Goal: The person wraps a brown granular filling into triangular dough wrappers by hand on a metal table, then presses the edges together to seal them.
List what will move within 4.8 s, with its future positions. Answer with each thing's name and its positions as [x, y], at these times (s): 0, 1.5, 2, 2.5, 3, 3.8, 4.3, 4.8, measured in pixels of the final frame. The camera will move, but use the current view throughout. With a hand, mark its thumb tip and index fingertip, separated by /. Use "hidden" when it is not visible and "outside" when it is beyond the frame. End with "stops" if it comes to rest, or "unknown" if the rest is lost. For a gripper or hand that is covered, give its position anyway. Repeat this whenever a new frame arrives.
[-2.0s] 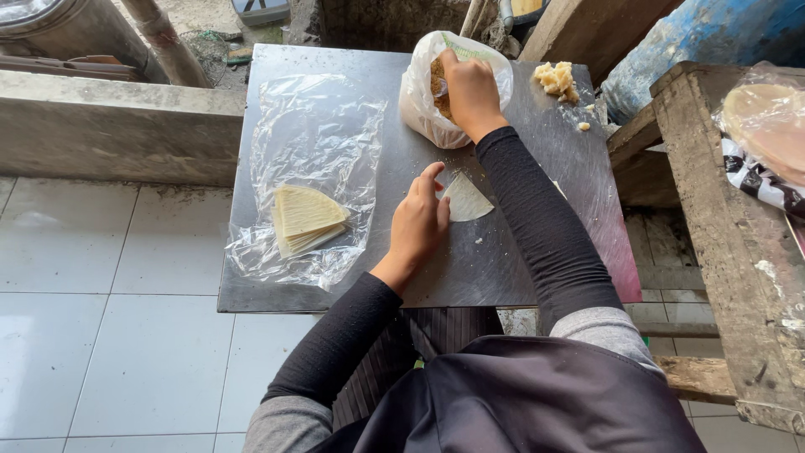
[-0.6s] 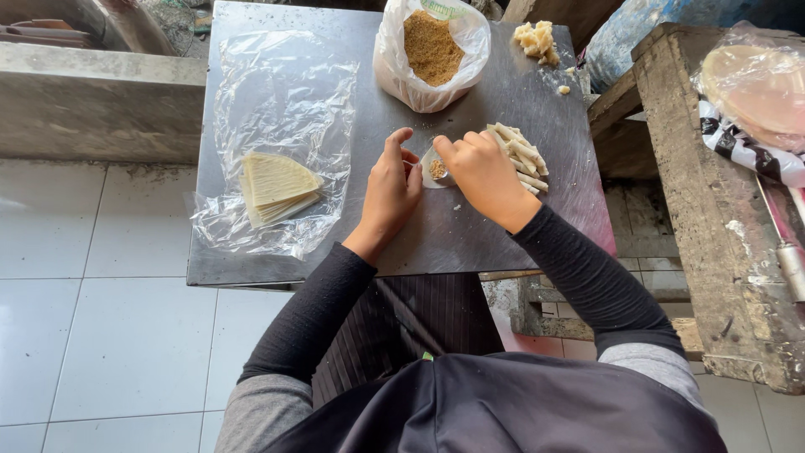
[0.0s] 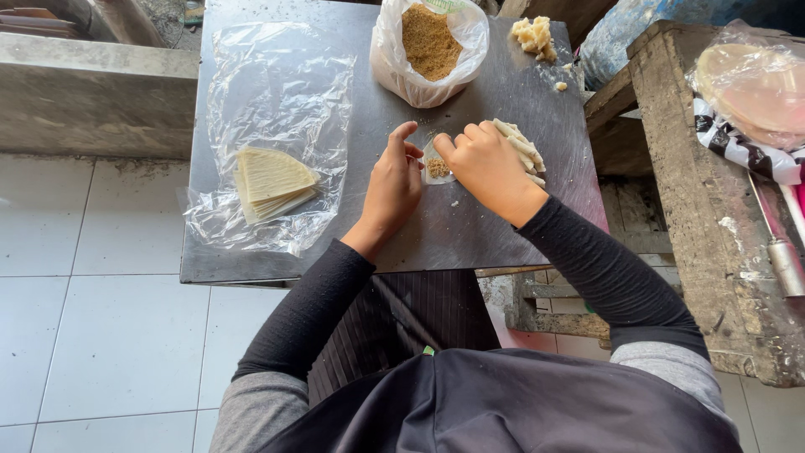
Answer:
triangular dough wrapper: [438, 167] [445, 162] [442, 158] [443, 157] [444, 163] [435, 150] [443, 156] [438, 149]
left hand: [411, 163]/[412, 125] [436, 171]/[433, 134] [439, 174]/[433, 128] [433, 167]/[438, 131] [443, 181]/[440, 139] [432, 162]/[422, 128] [439, 158]/[439, 137] [431, 154]/[430, 126]
right hand: [456, 154]/[452, 148] [461, 164]/[468, 137] [449, 167]/[450, 146] [444, 186]/[447, 138] [448, 174]/[448, 137] [437, 163]/[439, 125] [447, 162]/[449, 131] [444, 158]/[445, 122]

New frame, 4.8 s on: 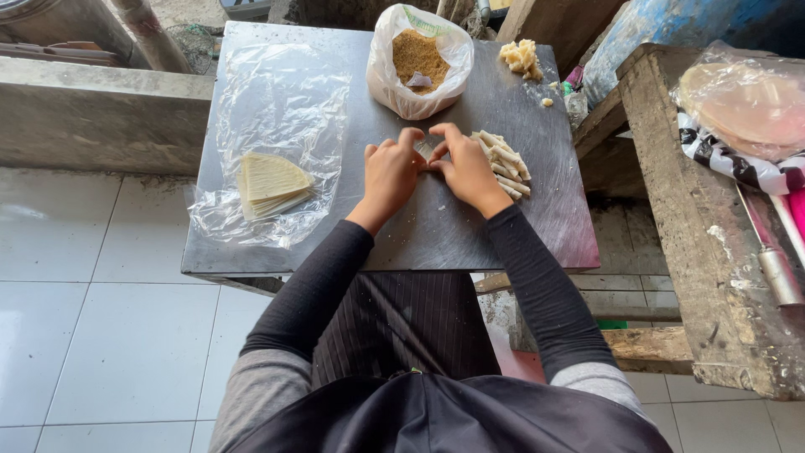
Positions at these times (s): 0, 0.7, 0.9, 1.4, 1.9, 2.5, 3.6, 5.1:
left hand: [422, 160]/[420, 134] [433, 153]/[413, 116] [427, 158]/[428, 122] [429, 147]/[418, 110] [431, 142]/[430, 114] [426, 162]/[428, 131] [423, 129]/[410, 97] [275, 188]/[232, 169]
right hand: [434, 163]/[434, 130] [438, 153]/[449, 116] [441, 157]/[441, 120] [440, 147]/[450, 111] [440, 146]/[443, 117] [440, 159]/[442, 126] [435, 153]/[435, 120] [517, 140]/[519, 133]

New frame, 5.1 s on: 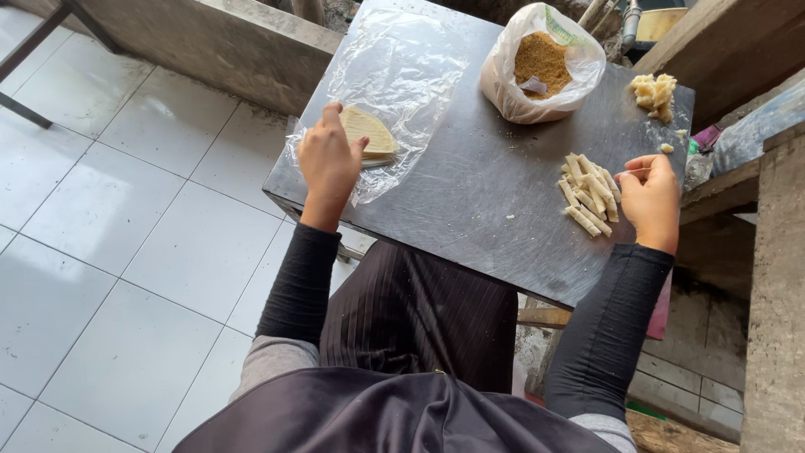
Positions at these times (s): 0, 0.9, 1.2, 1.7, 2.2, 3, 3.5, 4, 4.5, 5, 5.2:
small stack of triangular dough wrappers: [366, 131] [378, 128] [380, 124] [376, 121] [392, 97] [545, 167] [544, 145] [537, 138] [535, 139] [533, 142] [526, 143]
left hand: [368, 138]/[338, 108] [368, 126]/[346, 89] [359, 127]/[351, 84] [364, 117]/[333, 77] [382, 106]/[353, 63] [559, 159]/[615, 113] [528, 139]/[546, 142] [505, 105]/[545, 139] [502, 102]/[545, 141] [521, 122]/[542, 142] [520, 149]/[530, 134]
right hand: [627, 174]/[632, 166] [640, 164]/[648, 162] [639, 160]/[645, 156] [635, 158]/[636, 153] [671, 163]/[679, 153] [551, 170]/[565, 121] [557, 146]/[575, 115] [526, 163]/[536, 130] [527, 159]/[534, 132] [549, 144]/[553, 127] [594, 132]/[608, 116]

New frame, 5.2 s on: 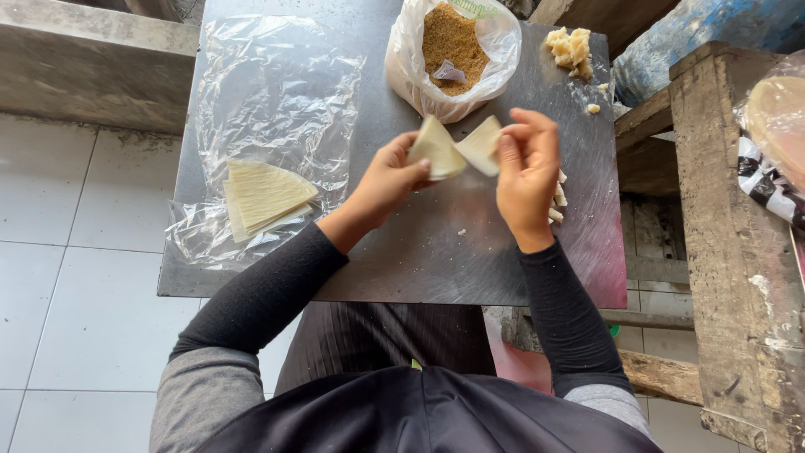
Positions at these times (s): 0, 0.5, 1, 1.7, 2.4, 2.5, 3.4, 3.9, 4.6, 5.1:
small stack of triangular dough wrappers: [435, 150] [368, 90] [384, 97] [398, 108] [449, 254] [449, 253] [447, 164] [439, 156] [406, 109] [392, 97]
triangular dough wrapper: [482, 145] [450, 165] [446, 179] [446, 179] [451, 179] [451, 178] [443, 171] [438, 166] stops
triangular dough wrapper: hidden hidden hidden hidden hidden hidden hidden hidden [478, 130] [452, 166]
left hand: [431, 160]/[436, 137] [363, 105]/[361, 75] [375, 113]/[375, 80] [387, 124]/[387, 91] [431, 237]/[467, 233] [432, 235]/[469, 229] [423, 167]/[444, 146] [432, 185]/[434, 135] [385, 131]/[379, 87] [371, 121]/[360, 74]
right hand: [504, 135]/[514, 114] [446, 191]/[433, 176] [473, 202]/[459, 183] [477, 248]/[452, 238] [487, 169]/[454, 151] [483, 166]/[452, 150] [450, 195]/[446, 158] [449, 174]/[449, 140] [487, 158]/[487, 145] [446, 216]/[435, 199]

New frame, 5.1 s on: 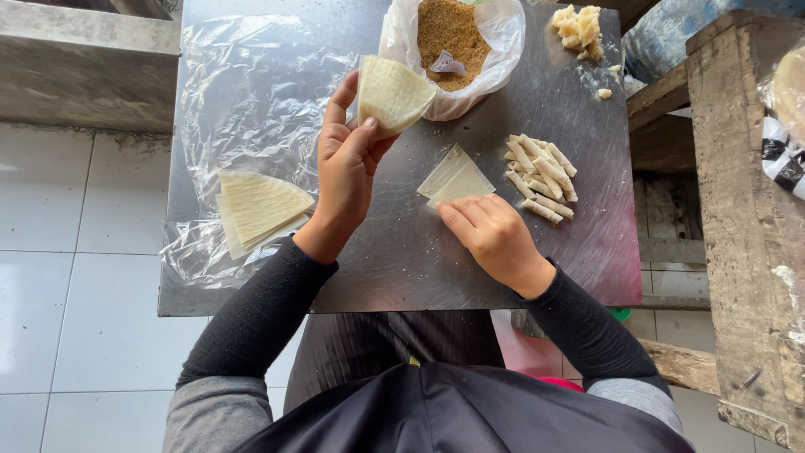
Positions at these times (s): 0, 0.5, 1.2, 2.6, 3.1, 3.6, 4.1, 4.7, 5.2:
small stack of triangular dough wrappers: [392, 96] [397, 98] [404, 102] [452, 152] [408, 113] [403, 110] [408, 114] [439, 148] [446, 162]
triangular dough wrapper: [462, 184] [455, 183] [451, 181] [444, 189] stops
triangular dough wrapper: hidden hidden hidden hidden [497, 144] [452, 193] [453, 194] [446, 206] [446, 206]
left hand: [371, 123]/[356, 71] [373, 123]/[359, 73] [381, 124]/[371, 76] [442, 172]/[440, 122] [398, 135]/[379, 87] [392, 128]/[371, 83] [397, 132]/[377, 84] [426, 179]/[419, 104] [451, 177]/[438, 122]
right hand: [455, 222]/[442, 205] [447, 220]/[435, 204] [446, 218]/[433, 201] [459, 183]/[473, 164] [506, 156]/[515, 143] [452, 220]/[441, 202] [452, 226]/[441, 207] [448, 182]/[456, 147] [464, 174]/[467, 144]

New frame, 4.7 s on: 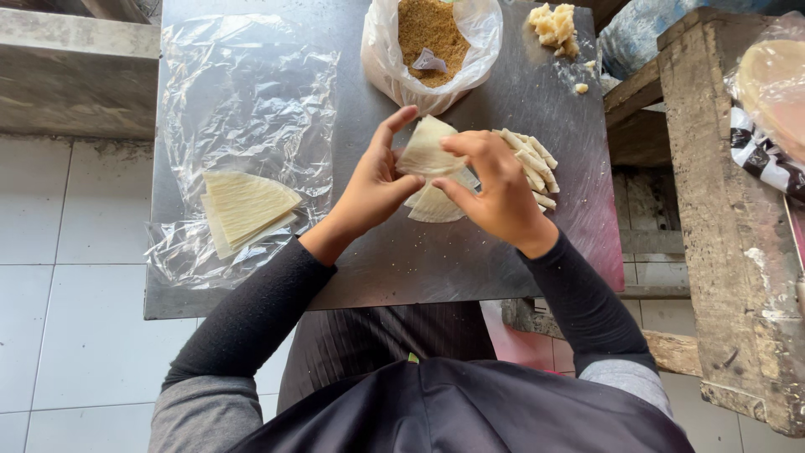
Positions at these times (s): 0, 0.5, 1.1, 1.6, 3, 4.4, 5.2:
small stack of triangular dough wrappers: [430, 148] [438, 163] [402, 127] [407, 131] [442, 166] [398, 135] [399, 135]
triangular dough wrapper: hidden hidden [463, 190] [455, 205] [439, 212] stops
left hand: [418, 180]/[410, 107] [443, 177]/[429, 124] [392, 144]/[367, 94] [396, 147]/[378, 96] [419, 176]/[425, 126] [382, 139]/[356, 97] [386, 139]/[361, 96]
right hand: [439, 181]/[447, 146] [455, 174]/[457, 145] [467, 221]/[453, 196] [451, 241]/[439, 214] [457, 182]/[464, 156] [458, 231]/[446, 216] [455, 246]/[442, 226]

